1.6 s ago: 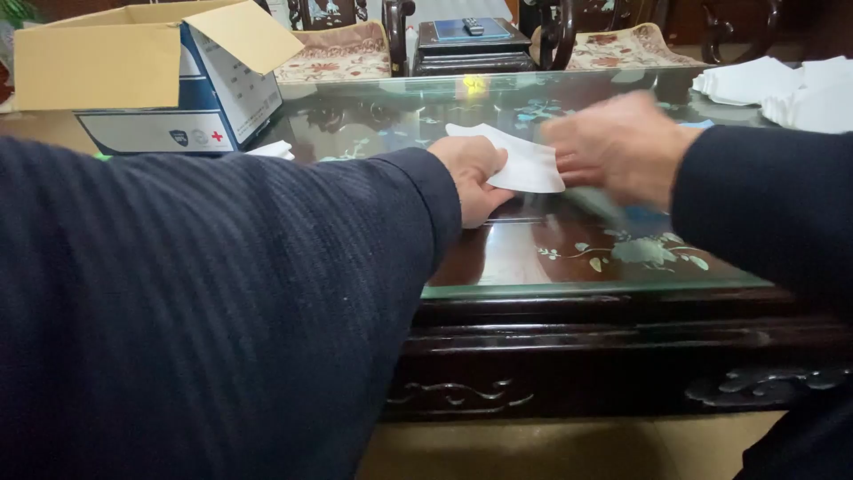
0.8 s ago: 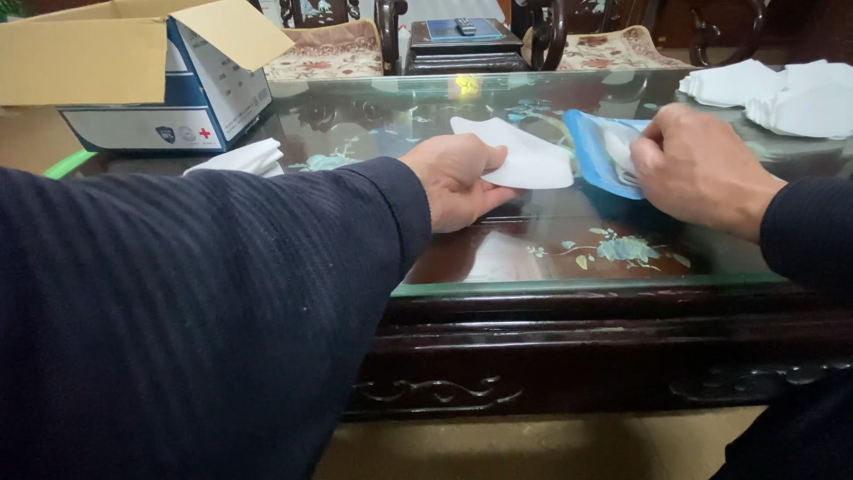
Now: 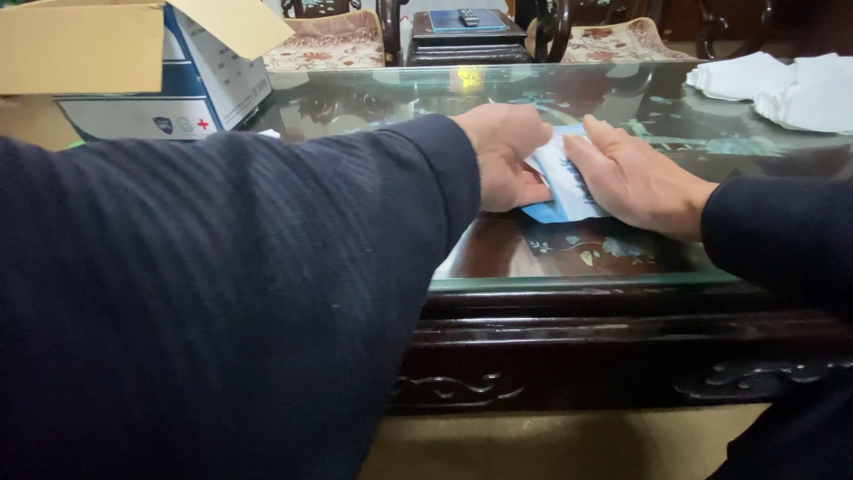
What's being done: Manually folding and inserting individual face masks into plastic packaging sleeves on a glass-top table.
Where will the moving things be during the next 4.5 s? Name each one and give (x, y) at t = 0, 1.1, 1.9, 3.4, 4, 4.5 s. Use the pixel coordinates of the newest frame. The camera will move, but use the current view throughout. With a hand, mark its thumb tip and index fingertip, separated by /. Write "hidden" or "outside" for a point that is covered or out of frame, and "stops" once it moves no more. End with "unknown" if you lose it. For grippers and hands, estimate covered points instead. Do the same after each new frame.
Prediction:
blue and white plastic mask pouch: (570, 180) (577, 182) (656, 154) (671, 191) stops
white face mask: hidden hidden (223, 160) (508, 98) (505, 132) (516, 127)
left hand: (554, 127)/(551, 153) (539, 180)/(509, 170) (424, 158)/(433, 158) (462, 85)/(474, 106) (498, 150)/(485, 153) (491, 152)/(488, 156)
right hand: (560, 127)/(581, 125) (557, 148)/(552, 173) (669, 147)/(690, 179) (530, 88)/(516, 98) (525, 149)/(521, 156) (543, 139)/(525, 151)

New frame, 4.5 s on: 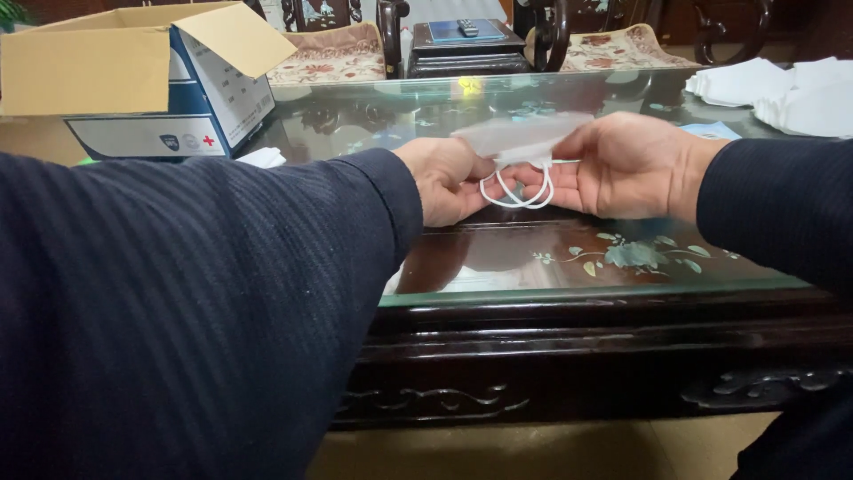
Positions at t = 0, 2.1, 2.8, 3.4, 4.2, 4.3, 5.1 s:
blue and white plastic mask pouch: (706, 132) (556, 175) (571, 183) (566, 194) (651, 163) (664, 161) (668, 162)
white face mask: (520, 139) (511, 169) hidden hidden hidden hidden hidden
left hand: (495, 163)/(492, 166) (498, 144)/(534, 146) (553, 152)/(550, 171) (552, 200)/(532, 191) (400, 159)/(410, 157) (403, 158)/(410, 156) (232, 149)/(237, 171)
right hand: (547, 150)/(528, 162) (554, 117)/(594, 160) (568, 139)/(565, 165) (552, 159)/(550, 177) (657, 155)/(688, 186) (675, 151)/(711, 184) (679, 147)/(703, 188)

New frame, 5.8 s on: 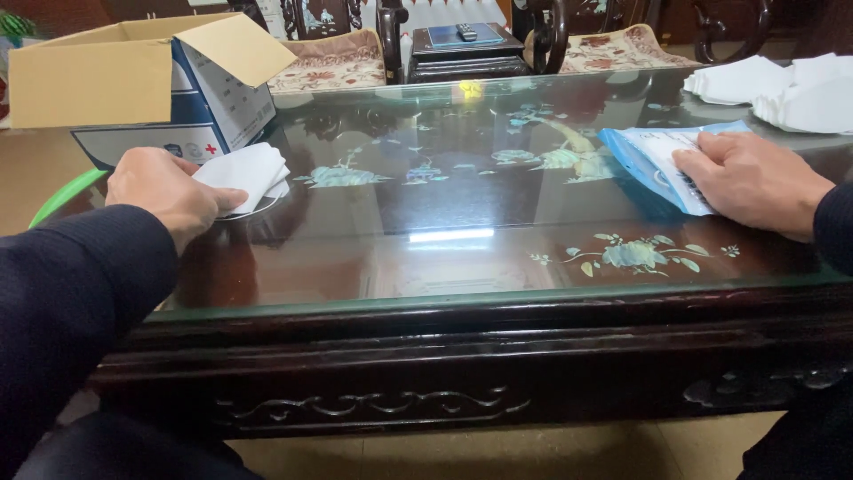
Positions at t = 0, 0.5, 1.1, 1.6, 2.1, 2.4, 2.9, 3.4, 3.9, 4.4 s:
blue and white plastic mask pouch: (664, 163) (682, 193) hidden hidden hidden hidden (641, 166) (635, 155) (585, 165) (535, 184)
white face mask: (240, 173) (465, 103) (483, 145) (483, 134) (496, 148) (496, 163) (498, 161) (500, 161) (552, 159) (503, 181)
left hand: (244, 199)/(203, 188) (425, 90)/(426, 105) (487, 152)/(467, 164) (496, 162)/(479, 166) (476, 153)/(471, 157) (482, 137)/(482, 152) (481, 164)/(484, 160) (481, 166)/(485, 164) (535, 158)/(540, 159) (500, 149)/(513, 161)
right hand: (679, 148)/(710, 171) (541, 71)/(527, 116) (511, 162)/(510, 168) (516, 160)/(514, 164) (519, 153)/(509, 161) (514, 156)/(528, 156) (618, 145)/(649, 130) (648, 154)/(660, 171) (611, 136)/(613, 179) (529, 124)/(540, 149)

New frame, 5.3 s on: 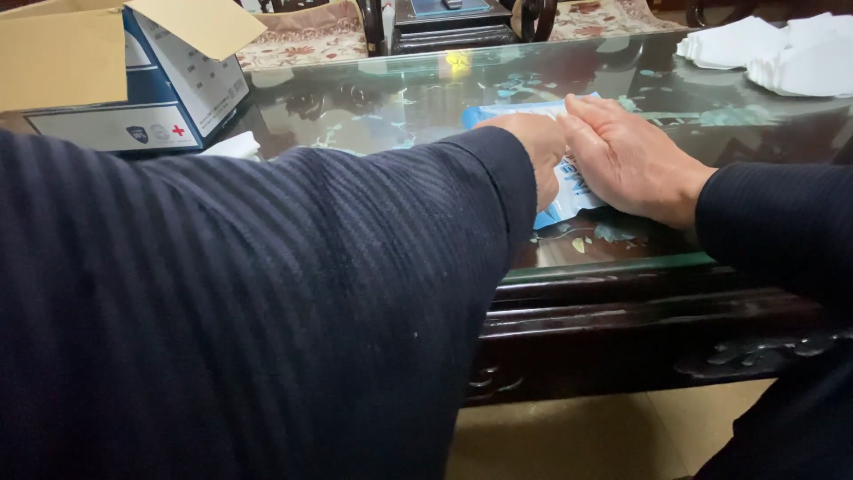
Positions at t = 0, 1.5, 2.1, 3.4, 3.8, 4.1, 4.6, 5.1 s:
blue and white plastic mask pouch: (562, 167) (651, 134) (650, 137) (652, 135) (664, 139) (683, 172) stops
white face mask: hidden (201, 170) (201, 170) outside (504, 111) (505, 103) (493, 108) (505, 129)
left hand: (543, 148)/(522, 148) (409, 158)/(424, 148) (209, 172)/(145, 184) (298, 29)/(310, 45) (467, 138)/(460, 151) (464, 128)/(464, 139) (483, 137)/(477, 149) (480, 143)/(477, 143)
right hand: (558, 111)/(556, 111) (663, 126)/(694, 161) (664, 124)/(693, 164) (664, 126)/(691, 163) (659, 126)/(703, 95) (552, 76)/(540, 91) (508, 142)/(514, 144) (521, 116)/(511, 127)

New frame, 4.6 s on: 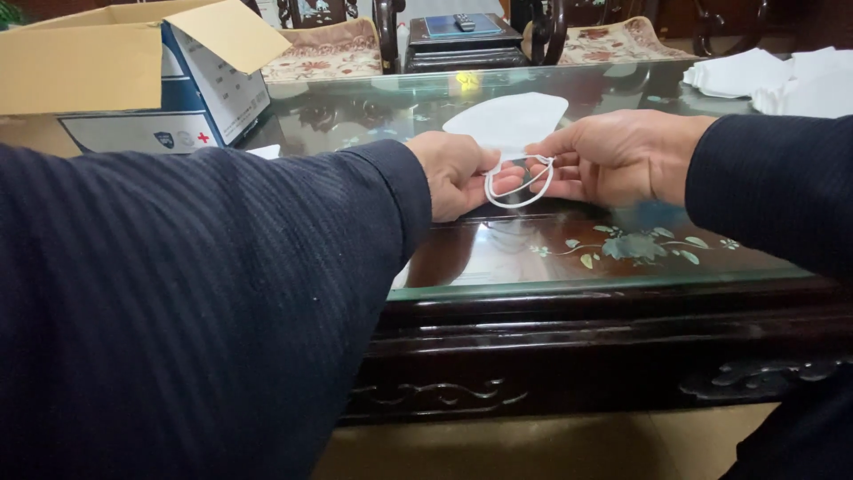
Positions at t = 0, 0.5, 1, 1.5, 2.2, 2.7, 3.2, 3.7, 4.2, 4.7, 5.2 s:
blue and white plastic mask pouch: (691, 191) (691, 191) (667, 172) (645, 155) (639, 146) (550, 161) (558, 180) (564, 185) (559, 188) (571, 170) (678, 156)
white face mask: (509, 124) (520, 144) (508, 163) (510, 162) (537, 156) (528, 162) hidden hidden hidden hidden hidden
left hand: (497, 152)/(490, 163) (494, 158)/(490, 158) (493, 143)/(487, 161) (486, 160)/(488, 157) (510, 149)/(511, 153) (530, 167)/(516, 158) (539, 117)/(529, 149) (579, 136)/(567, 148) (525, 193)/(521, 181) (445, 204)/(424, 203) (421, 168)/(432, 178)
right hand: (522, 157)/(528, 159) (537, 133)/(526, 143) (532, 150)/(543, 150) (632, 162)/(677, 141) (671, 131)/(675, 166) (557, 147)/(559, 175) (555, 130)/(551, 153) (557, 140)/(559, 160) (546, 145)/(544, 167) (567, 163)/(592, 173) (693, 146)/(717, 179)

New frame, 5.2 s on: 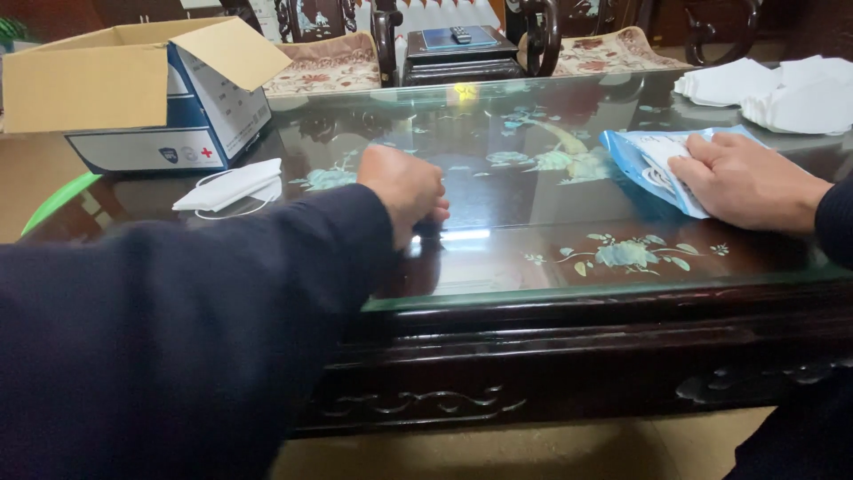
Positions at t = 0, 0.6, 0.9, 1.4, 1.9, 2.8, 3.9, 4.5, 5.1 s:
blue and white plastic mask pouch: (661, 165) (658, 171) (660, 170) (675, 181) (675, 181) hidden hidden (629, 160) (599, 157)
white face mask: (232, 184) (236, 183) (241, 180) (231, 74) (491, 93) (484, 144) (488, 173) (493, 180) (525, 172)
left hand: (416, 180)/(427, 189) (224, 203)/(189, 200) (227, 202)/(171, 199) (202, 61)/(185, 51) (451, 74)/(452, 90) (485, 169)/(472, 180) (475, 153)/(473, 167) (477, 169)/(484, 168) (508, 160)/(513, 154)
right hand: (677, 155)/(702, 187) (670, 158)/(693, 190) (672, 156)/(695, 190) (682, 108)/(720, 86) (517, 50)/(506, 60) (503, 169)/(505, 174) (518, 166)/(531, 159) (632, 172)/(664, 155) (640, 133)/(660, 184)

